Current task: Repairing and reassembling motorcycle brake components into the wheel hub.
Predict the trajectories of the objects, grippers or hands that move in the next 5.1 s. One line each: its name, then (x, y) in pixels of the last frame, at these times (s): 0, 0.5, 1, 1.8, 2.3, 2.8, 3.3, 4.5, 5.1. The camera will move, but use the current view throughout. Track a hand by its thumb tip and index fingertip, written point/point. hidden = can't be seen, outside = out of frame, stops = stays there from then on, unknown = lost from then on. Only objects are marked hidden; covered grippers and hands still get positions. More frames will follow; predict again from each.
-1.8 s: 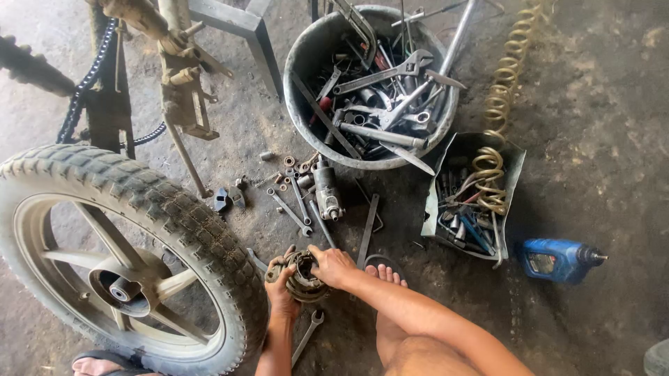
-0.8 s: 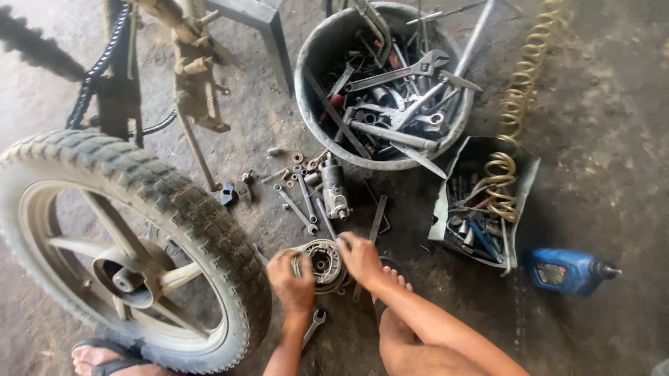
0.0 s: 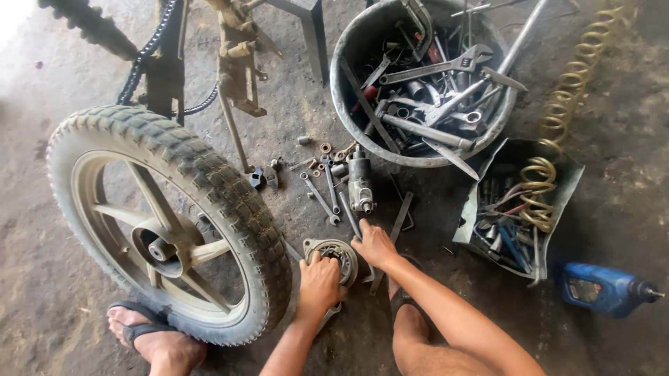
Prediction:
round metal brake hub assembly: (332, 263) (334, 263) (334, 263) (336, 262) (344, 258) (353, 257) (355, 260) (357, 255) (353, 244)
L-shaped metal bar: (352, 220) (374, 267) (372, 268) (386, 266) (411, 234) (421, 238) (424, 241) (394, 281) (387, 260)
left hand: (343, 291)/(333, 273) (352, 285)/(337, 270) (352, 285)/(337, 271) (355, 284)/(339, 270) (363, 256)/(342, 256) (359, 286)/(348, 228) (369, 282)/(342, 238) (351, 259)/(333, 251) (343, 245)/(328, 240)
right hand: (353, 238)/(363, 230) (385, 282)/(370, 255) (381, 283)/(365, 260) (387, 275)/(381, 251) (415, 250)/(414, 230) (421, 251)/(429, 242) (429, 253)/(438, 249) (401, 294)/(398, 274) (397, 277)/(390, 252)

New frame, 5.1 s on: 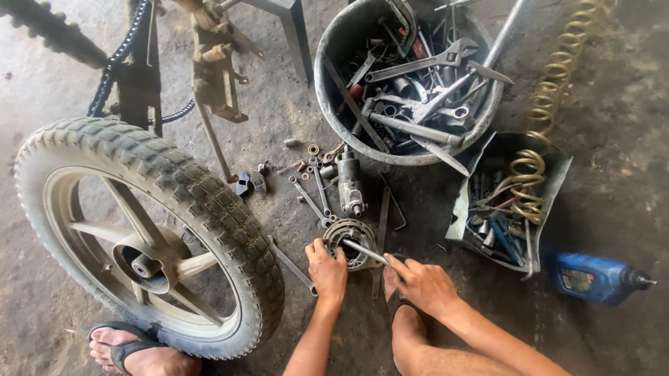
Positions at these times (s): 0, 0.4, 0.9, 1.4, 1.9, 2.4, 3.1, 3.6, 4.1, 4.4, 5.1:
L-shaped metal bar: (384, 261) (376, 262) (383, 261) (377, 262) (381, 263) (383, 265) (395, 255) (404, 270) (421, 286) (424, 289) (425, 282)
left hand: (339, 247)/(324, 241) (333, 242)/(320, 238) (335, 246)/(319, 239) (334, 250)/(317, 240) (330, 246)/(322, 233) (331, 245)/(323, 233) (342, 235)/(328, 218) (334, 246)/(338, 223) (336, 251)/(336, 225) stops
right hand: (394, 277)/(386, 253) (383, 279)/(375, 252) (389, 280)/(379, 256) (389, 290)/(381, 262) (387, 285)/(377, 260) (384, 283)/(375, 259) (385, 273)/(375, 259) (394, 275)/(385, 260) stops

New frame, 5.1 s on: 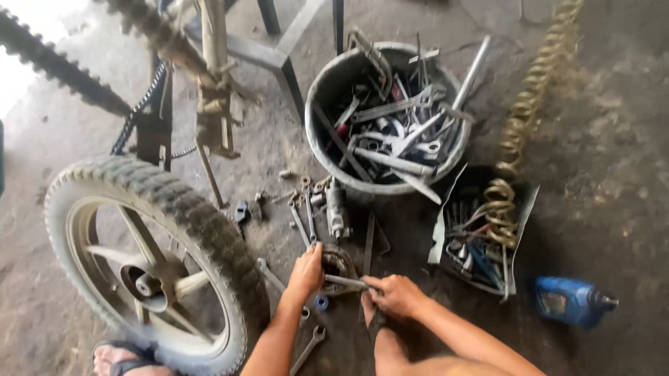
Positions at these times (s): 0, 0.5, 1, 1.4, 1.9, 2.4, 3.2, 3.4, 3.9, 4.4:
round metal brake hub assembly: (334, 270) (323, 257) (318, 257) (317, 255) (317, 255) (317, 255) (320, 260) stops
L-shaped metal bar: (366, 285) (357, 275) (359, 265) (379, 278) (402, 270) stops
large combination wrench: (275, 281) (275, 281) (275, 281) (275, 281) (272, 281) (346, 275) (342, 273) stops
left hand: (315, 267)/(318, 242) (316, 260)/(302, 239) (310, 257)/(297, 249) (301, 253)/(293, 248) (286, 278)/(282, 283) (326, 274)/(326, 277) (324, 287)/(294, 246) (323, 283)/(297, 245) (315, 272)/(295, 245) (312, 265)/(301, 247)
right hand: (371, 293)/(364, 279) (373, 294)/(370, 281) (380, 283)/(385, 272) (408, 283)/(401, 268) (405, 289)/(401, 279) (358, 289)/(356, 280) (347, 279)/(358, 279) (341, 278)/(356, 277) stops

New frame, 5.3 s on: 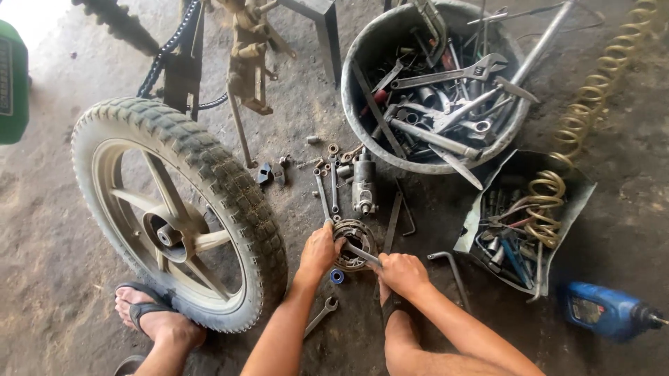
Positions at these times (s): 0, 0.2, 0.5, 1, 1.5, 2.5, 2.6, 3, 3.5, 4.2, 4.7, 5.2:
round metal brake hub assembly: (352, 244) (355, 247) (357, 250) (354, 245) (357, 242) (356, 237) (356, 235) (352, 233) (344, 237) stops
large combination wrench: (371, 259) (374, 256) (381, 253) (377, 252) (385, 251) (376, 235) (377, 232) (376, 229) (364, 224) (382, 268) (379, 264) (384, 269)
left hand: (344, 239)/(330, 232) (344, 241)/(330, 233) (349, 254)/(332, 237) (358, 271)/(349, 225) (359, 268)/(348, 224) (363, 256)/(361, 250) (363, 253)/(360, 249) (359, 251)/(358, 243) (349, 254)/(350, 246) (346, 269)/(344, 249) (344, 268)/(343, 250) (341, 261)/(343, 249)
right hand: (370, 265)/(386, 265) (374, 263)/(391, 262) (388, 260)/(398, 254) (388, 258)/(395, 251) (398, 257)/(406, 251) (373, 239)/(384, 232) (371, 239)/(385, 231) (367, 236)/(380, 230) (360, 235)/(373, 229) (396, 279)/(391, 261) stops

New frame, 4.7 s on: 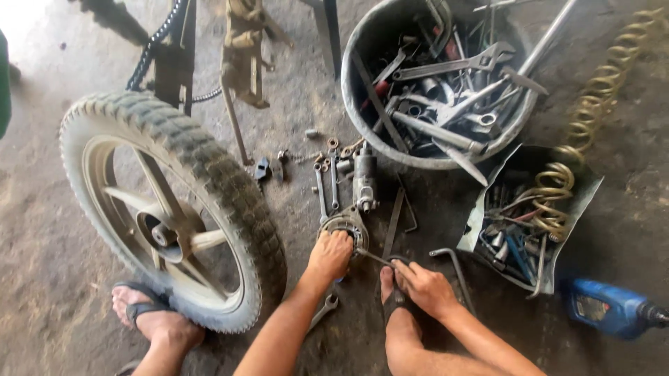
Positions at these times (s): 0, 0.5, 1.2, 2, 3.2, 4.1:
large combination wrench: (385, 262) (388, 267) (402, 262) (392, 256) (407, 248) (390, 256)
right hand: (399, 279)/(396, 260) (400, 277)/(395, 258) (407, 277)/(409, 263) (401, 268)/(404, 267) (411, 254)/(416, 248) (396, 261)/(402, 260)

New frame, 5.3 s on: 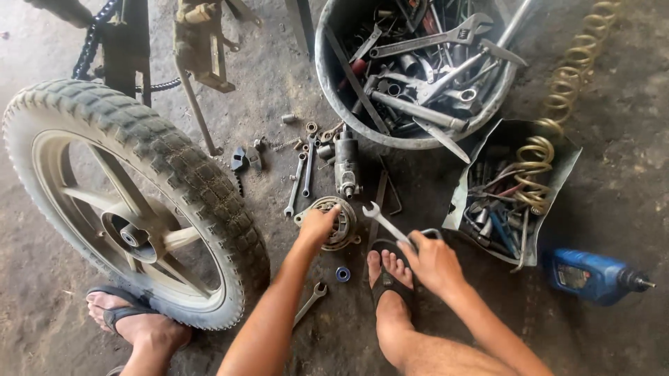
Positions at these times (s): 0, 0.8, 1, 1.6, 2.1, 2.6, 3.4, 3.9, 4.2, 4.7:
large combination wrench: (394, 231) (374, 262) (374, 261) (369, 264) (375, 277) (404, 236) (415, 239) stops
left hand: (339, 208)/(332, 225) (349, 218)/(328, 222) (350, 217)/(327, 220) (345, 211)/(329, 218) (338, 234)/(335, 229) (307, 237)/(303, 230) (318, 228)/(307, 230) (321, 227)/(309, 230) (320, 223)/(319, 225) (326, 219)/(311, 208)
right hand: (400, 244)/(409, 242) (373, 267)/(371, 270) (369, 263)/(374, 275) (364, 267)/(367, 273) (377, 288)/(377, 279) (407, 250)/(416, 250) (330, 251)/(334, 204) (334, 252)/(334, 203) (335, 250)/(336, 201) (337, 250)/(344, 198)

